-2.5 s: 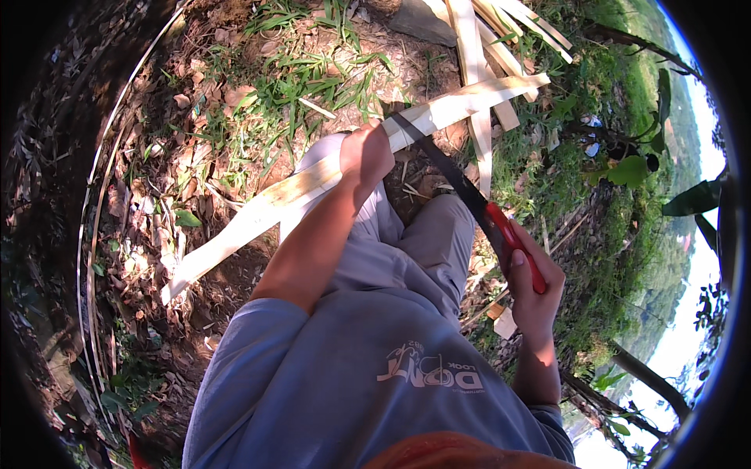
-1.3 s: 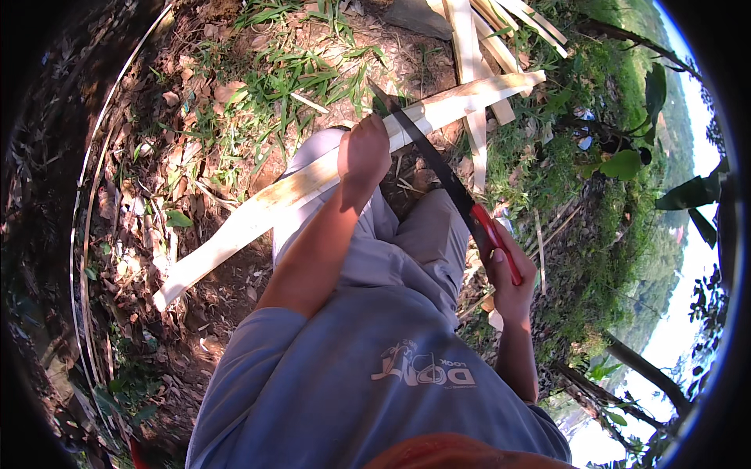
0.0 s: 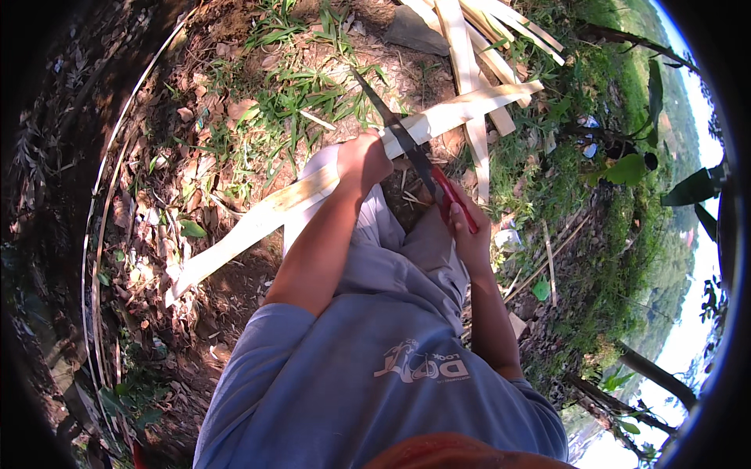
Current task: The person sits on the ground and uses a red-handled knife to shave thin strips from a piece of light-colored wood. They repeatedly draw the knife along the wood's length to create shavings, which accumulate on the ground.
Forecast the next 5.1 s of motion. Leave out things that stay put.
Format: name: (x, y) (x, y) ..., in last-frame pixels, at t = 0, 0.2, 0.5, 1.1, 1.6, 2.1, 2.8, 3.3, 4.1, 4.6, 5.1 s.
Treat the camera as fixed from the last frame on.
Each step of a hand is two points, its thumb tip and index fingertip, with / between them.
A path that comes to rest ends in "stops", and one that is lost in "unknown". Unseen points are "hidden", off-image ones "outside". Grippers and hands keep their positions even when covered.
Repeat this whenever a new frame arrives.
red-handled hand saw: (415, 155) (451, 206) (476, 203) (481, 198) (481, 211) (468, 215) (445, 190) (407, 131) (397, 121) (447, 216) (443, 203)
long pale wooden plank: (318, 184) (319, 186) (319, 185) (321, 186) (322, 184) (349, 168) (324, 186) (325, 184) (318, 177) (307, 183) (314, 168)
left hand: (392, 162)/(369, 146) (385, 159)/(372, 146) (379, 156)/(371, 147) (379, 152)/(373, 146) (378, 152)/(371, 145) (391, 169)/(384, 153) (380, 162)/(377, 150) (379, 163)/(374, 147) (374, 153)/(364, 144) (374, 167)/(365, 159) (382, 162)/(367, 145)
right hand: (453, 206)/(453, 187) (491, 269)/(492, 244) (526, 261)/(522, 238) (532, 249)/(528, 224) (537, 246)/(526, 225) (506, 266)/(506, 242) (475, 238)/(477, 212) (436, 181)/(439, 161) (427, 174)/(429, 154) (478, 275)/(481, 251) (468, 252)/(472, 225)

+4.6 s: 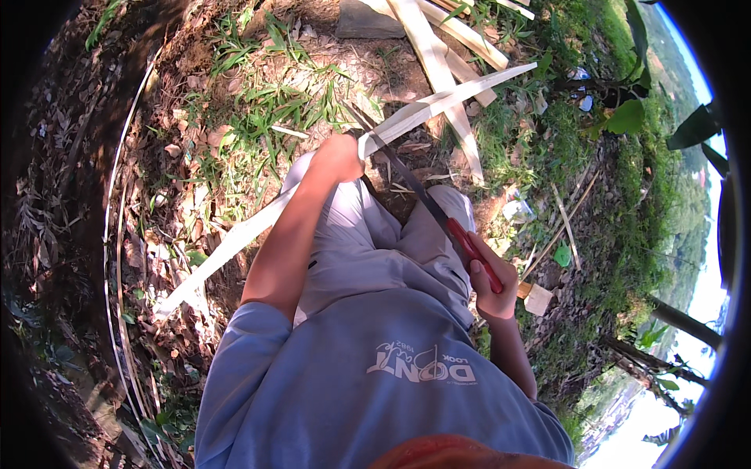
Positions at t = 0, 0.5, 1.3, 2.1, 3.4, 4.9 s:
red-handled hand saw: (429, 204) (418, 192) (394, 155) (373, 126) (363, 116) (369, 120)
long pale wooden plank: (291, 195) (294, 179) (306, 189) stops
right hand: (472, 261)/(472, 235) (454, 240)/(454, 211) (430, 192)/(430, 172) (404, 169)/(404, 151) (388, 154)/(389, 136) (396, 159)/(396, 142)

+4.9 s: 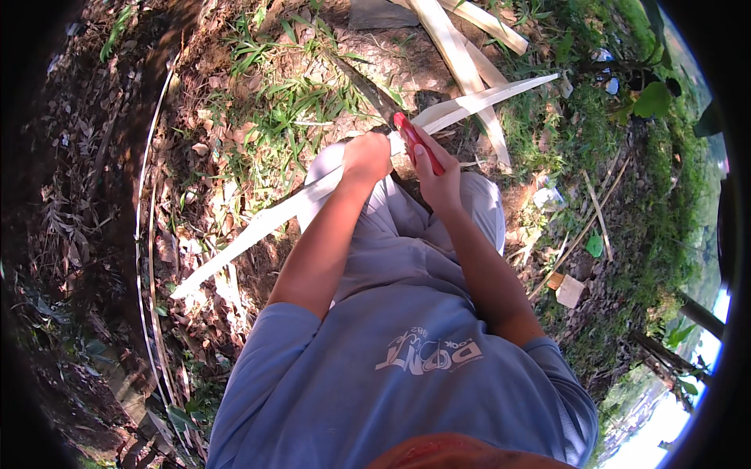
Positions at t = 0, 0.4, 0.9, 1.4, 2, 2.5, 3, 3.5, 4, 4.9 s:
red-handled hand saw: (387, 110) (439, 181) (435, 177) (384, 111) (393, 116) (471, 224) (439, 192) (450, 178) (422, 142) (418, 160)
right hand: (417, 148)/(416, 131) (479, 237)/(478, 214) (475, 220)/(472, 197) (414, 144)/(413, 127) (426, 158)/(424, 139) (516, 282)/(512, 257) (478, 236)/(476, 213) (494, 222)/(489, 200) (445, 195)/(449, 171) (443, 210)/(450, 182)

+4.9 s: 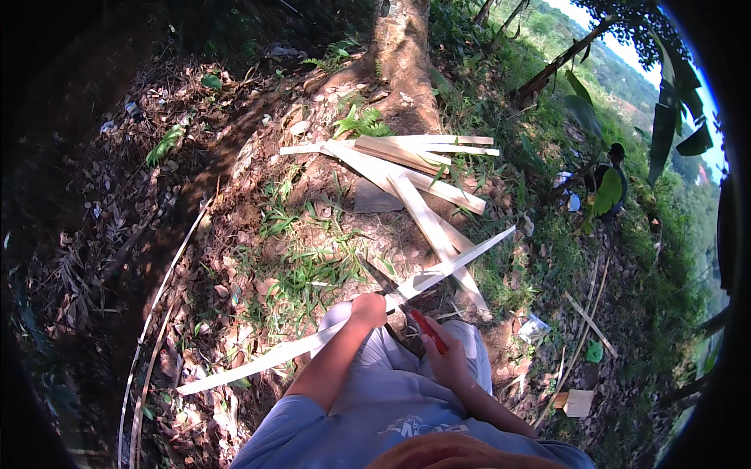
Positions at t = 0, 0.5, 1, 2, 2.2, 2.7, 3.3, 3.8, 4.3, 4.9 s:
red-handled hand saw: (402, 305) (404, 304) (416, 317) (421, 325) (395, 291) (398, 294) (451, 346) (390, 284) (394, 286) (458, 348)
long pale wooden plank: (329, 335) (340, 334) (345, 334) (343, 336) (341, 334) (331, 329) (340, 334) (339, 336) (322, 329) (341, 337)
right hand: (423, 338)/(428, 319) (430, 327)/(430, 312) (451, 346)/(450, 332) (454, 350)/(454, 336) (422, 314)/(421, 302) (423, 330)/(424, 315) (489, 377)/(487, 359) (416, 315)/(418, 301) (421, 325)/(423, 310) (496, 379)/(493, 365)

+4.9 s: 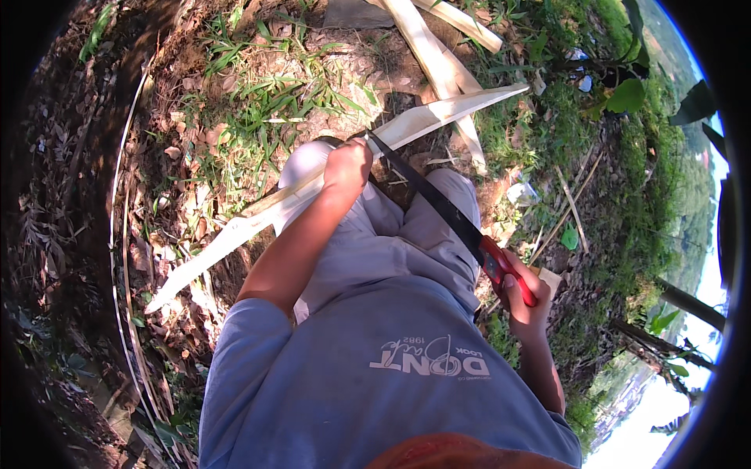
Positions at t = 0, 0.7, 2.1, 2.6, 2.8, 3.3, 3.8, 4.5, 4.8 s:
red-handled hand saw: (461, 224) (372, 125) (391, 151) (368, 109) (363, 101) (369, 106) (339, 119) (331, 113) (322, 112)
long pale wooden plank: (309, 190) (303, 187) (300, 189) (273, 185) (279, 172) (294, 165) (274, 190) stops
left hand: (357, 160)/(354, 154) (353, 161)/(353, 159) (352, 167)/(351, 163) (350, 153)/(347, 153) (353, 150)/(341, 139) (362, 157)/(340, 144) (346, 155)/(317, 148) (347, 151)/(311, 139) (348, 151)/(314, 138)
right hand: (503, 280)/(500, 256) (402, 170)/(403, 150) (423, 194)/(425, 170) (391, 150)/(395, 131) (385, 142)/(388, 126) (393, 151)/(396, 133) (378, 169)/(379, 145) (365, 154)/(366, 134) (360, 139)/(358, 119)

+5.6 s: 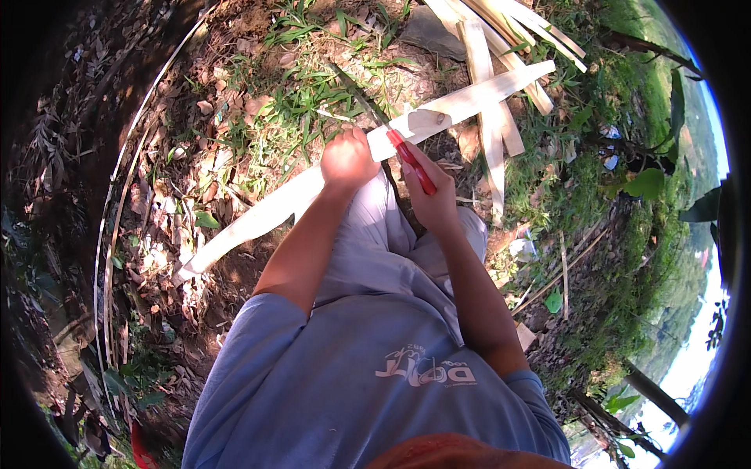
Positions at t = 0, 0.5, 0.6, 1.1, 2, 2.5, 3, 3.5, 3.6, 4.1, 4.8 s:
red-handled hand saw: (385, 124) (450, 217) (449, 215) (404, 140) (453, 231) (391, 121) (389, 119) (451, 224) (454, 222) (404, 133) (404, 160)
right hand: (407, 168)/(410, 146) (482, 274)/(486, 247) (481, 268)/(485, 241) (425, 190)/(430, 167) (484, 291)/(489, 263) (413, 164)/(416, 141) (407, 177)/(412, 155) (482, 281)/(487, 252) (487, 279)/(492, 249) (434, 173)/(436, 156) (422, 222)/(429, 199)

